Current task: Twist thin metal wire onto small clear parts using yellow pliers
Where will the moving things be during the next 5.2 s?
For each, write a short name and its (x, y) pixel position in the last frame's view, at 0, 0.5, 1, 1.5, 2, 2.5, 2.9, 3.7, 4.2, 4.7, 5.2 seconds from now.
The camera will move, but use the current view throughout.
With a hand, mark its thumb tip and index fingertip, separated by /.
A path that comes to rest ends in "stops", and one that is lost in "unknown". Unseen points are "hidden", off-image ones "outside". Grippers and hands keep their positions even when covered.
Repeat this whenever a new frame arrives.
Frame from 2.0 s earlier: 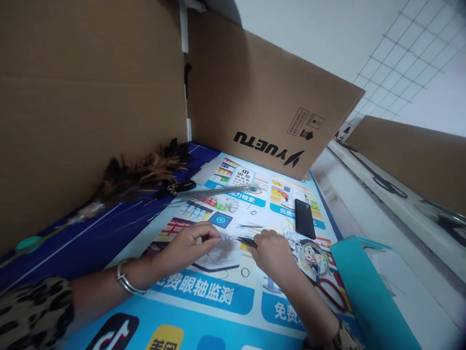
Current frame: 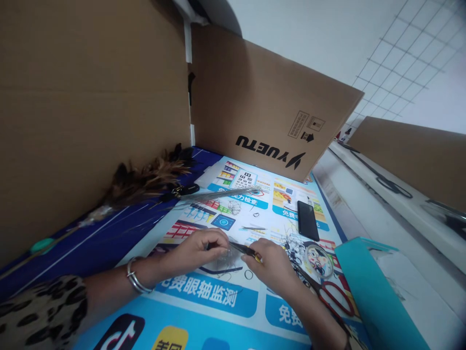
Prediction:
left hand: (226, 249)/(228, 254) (225, 243)/(227, 247) (225, 242)/(223, 248) (224, 243)/(223, 248) (225, 244)/(221, 249) (225, 242)/(222, 247) (225, 241)/(222, 246) (225, 241)/(223, 245) (226, 244)/(232, 243) stops

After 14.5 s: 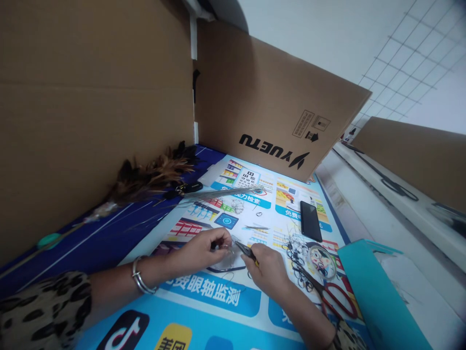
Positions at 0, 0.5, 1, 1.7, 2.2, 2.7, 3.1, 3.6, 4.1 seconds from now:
left hand: (226, 250)/(228, 249) (224, 249)/(229, 251) (225, 250)/(226, 254) (227, 252)/(227, 253) (228, 253)/(229, 254) (228, 246)/(225, 250) (229, 245)/(227, 250) (229, 239)/(225, 250) (227, 242)/(223, 252)

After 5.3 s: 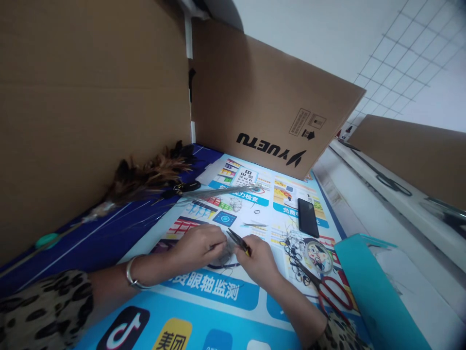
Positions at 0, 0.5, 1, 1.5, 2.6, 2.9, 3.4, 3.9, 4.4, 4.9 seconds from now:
yellow-handled pliers: (242, 244) (244, 246) (243, 245) (240, 246) (253, 240) stops
thin metal wire with small clear part: (229, 246) (230, 246) (229, 248) (229, 250) (239, 237) (238, 240) stops
left hand: (224, 243)/(217, 251) (223, 243)/(218, 250) (226, 246)/(221, 253) (227, 246)/(223, 254) (238, 230)/(232, 241) stops
right hand: (239, 249)/(244, 254) (240, 248)/(244, 255) (238, 250)/(243, 255) (238, 251)/(242, 253) (248, 245)/(248, 245) (242, 248)/(246, 247) (247, 245)/(247, 247) stops

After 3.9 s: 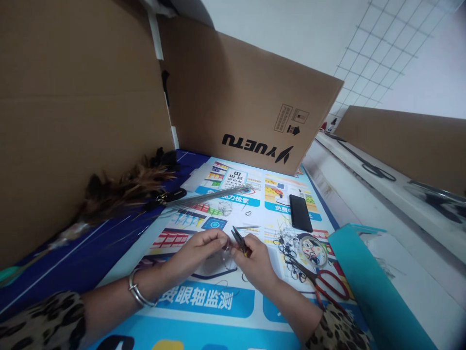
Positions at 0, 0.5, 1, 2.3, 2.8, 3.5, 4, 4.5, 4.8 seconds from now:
left hand: (228, 239)/(227, 248) (227, 238)/(226, 248) (227, 238)/(224, 248) (224, 245)/(221, 250) (221, 245)/(219, 251) (220, 245)/(219, 253) (221, 242)/(219, 252) (223, 243)/(223, 251) (225, 241)/(222, 247)

